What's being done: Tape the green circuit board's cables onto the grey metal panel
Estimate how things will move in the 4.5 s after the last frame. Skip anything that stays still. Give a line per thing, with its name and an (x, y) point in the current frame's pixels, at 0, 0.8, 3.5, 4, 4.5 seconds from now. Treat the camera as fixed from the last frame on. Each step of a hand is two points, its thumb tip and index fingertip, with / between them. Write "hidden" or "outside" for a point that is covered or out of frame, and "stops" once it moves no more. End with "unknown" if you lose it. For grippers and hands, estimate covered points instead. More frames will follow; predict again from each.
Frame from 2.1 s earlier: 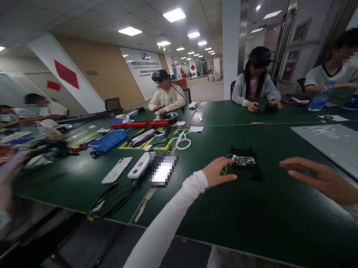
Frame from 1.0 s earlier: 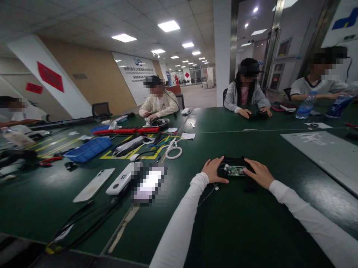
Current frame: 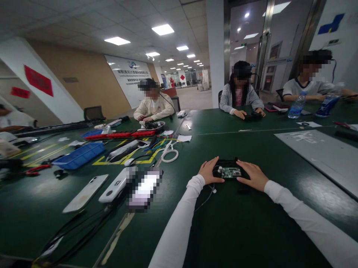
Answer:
green circuit board in black bracket with cables: (230, 172) (228, 162) (231, 171) (231, 170) (232, 175)
grey metal panel: (323, 158) (323, 158) (323, 158) (323, 158) (284, 165)
left hand: (224, 182)/(219, 157) (221, 174)/(214, 148) (225, 182)/(220, 155) (224, 182)/(219, 154) (222, 186)/(218, 153)
right hand: (238, 178)/(236, 162) (244, 163)/(244, 154) unknown

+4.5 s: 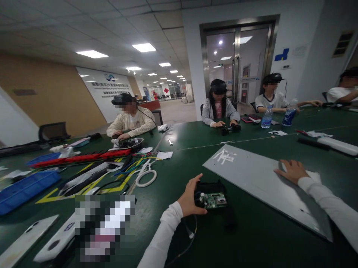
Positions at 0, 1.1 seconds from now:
grey metal panel: (263, 181) (217, 213)
left hand: (205, 213)/(200, 175) (211, 220)/(202, 183)
right hand: (276, 170)/(282, 161) (232, 183)/(229, 169)

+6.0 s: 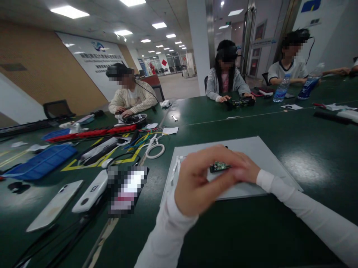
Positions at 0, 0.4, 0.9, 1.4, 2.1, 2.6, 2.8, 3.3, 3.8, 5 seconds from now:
white tape strip: hidden (185, 171) (186, 175) (184, 174) (181, 174) (184, 169) (187, 169) (197, 169) stops
left hand: (228, 175)/(231, 174) (172, 158)/(173, 157) (182, 170)/(192, 166) (183, 168)/(188, 170) (179, 169)/(185, 163) (187, 170)/(189, 163) (189, 170)/(190, 164) (192, 166)/(191, 160) (195, 167)/(195, 163) (191, 167)/(196, 165)

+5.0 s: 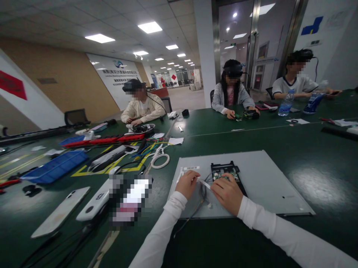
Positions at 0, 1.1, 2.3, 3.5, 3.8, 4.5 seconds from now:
left hand: (196, 179)/(201, 177) (195, 182)/(203, 183) (194, 182)/(201, 181) (191, 181)/(198, 178) (175, 177)/(183, 167) (180, 174)/(185, 167)
right hand: (215, 189)/(212, 191) (213, 192)/(212, 194) (211, 199)/(211, 196) (211, 198)/(212, 198) stops

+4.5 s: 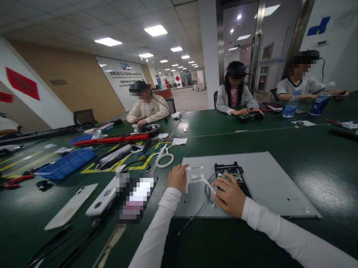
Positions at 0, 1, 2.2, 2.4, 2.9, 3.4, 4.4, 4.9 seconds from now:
white tape strip: (187, 182) (206, 178) (244, 184) stops
left hand: (185, 173)/(189, 166) (198, 170)/(198, 162) (230, 193)/(237, 188) (230, 196)/(239, 190) (234, 200)/(242, 191) stops
right hand: (216, 198)/(216, 198) (218, 193)/(212, 181) (257, 181)/(256, 181) (255, 182)/(254, 182) (256, 181)/(254, 182) (257, 181)/(254, 182) (258, 186)/(253, 186) (257, 186)/(252, 187)

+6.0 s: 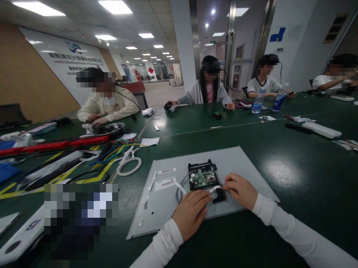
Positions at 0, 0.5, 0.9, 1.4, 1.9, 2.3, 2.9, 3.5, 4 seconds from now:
white tape strip: (151, 186) (151, 186) (151, 186) (151, 186) (151, 186) (153, 181) (152, 182) (156, 182) (184, 179)
left hand: (206, 210)/(215, 199) (206, 210)/(215, 200) (206, 212)/(215, 200) (210, 215)/(217, 201) (190, 196)/(196, 188) (154, 187)/(150, 182) (152, 189)/(151, 179) (156, 184)/(162, 174) (175, 189)/(183, 179)
right hand: (230, 188)/(224, 191) (233, 186)/(229, 191) (231, 189)/(225, 193) (232, 190)/(224, 193) (233, 188)/(227, 190) (233, 189)/(227, 190) (233, 189)/(226, 190) (232, 186)/(224, 185) (196, 179)/(191, 167)

